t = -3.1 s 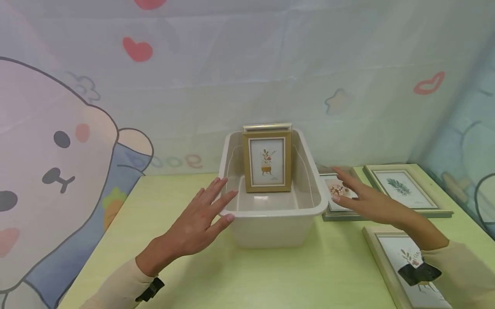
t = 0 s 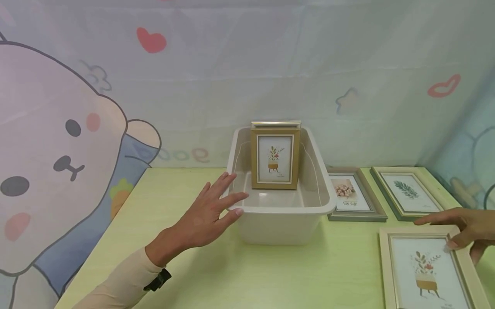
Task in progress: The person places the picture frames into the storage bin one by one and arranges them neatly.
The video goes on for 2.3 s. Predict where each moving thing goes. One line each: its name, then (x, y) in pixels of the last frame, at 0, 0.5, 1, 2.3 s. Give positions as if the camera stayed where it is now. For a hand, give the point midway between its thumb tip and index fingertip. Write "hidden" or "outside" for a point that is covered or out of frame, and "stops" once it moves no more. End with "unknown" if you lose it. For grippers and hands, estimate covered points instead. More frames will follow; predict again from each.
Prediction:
cream picture frame with potted plant print: (426, 273) hidden hidden (339, 112)

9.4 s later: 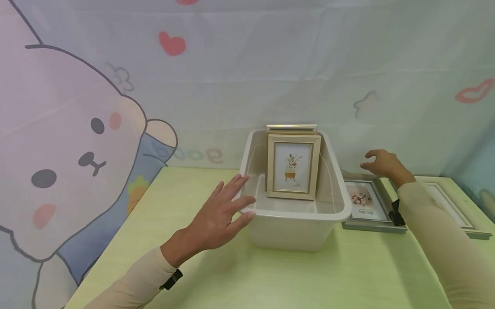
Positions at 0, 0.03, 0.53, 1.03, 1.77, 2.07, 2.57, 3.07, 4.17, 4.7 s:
grey picture frame with pink flower print: (366, 202) (366, 202) (365, 202) hidden hidden hidden (368, 205) (368, 212) (381, 170) (392, 142)
right hand: (356, 160) (356, 161) (360, 178) unknown

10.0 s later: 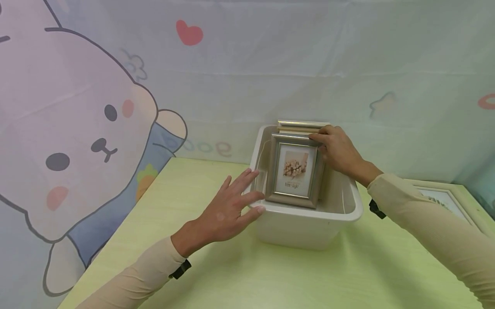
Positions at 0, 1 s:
right hand: (310, 141) (343, 121)

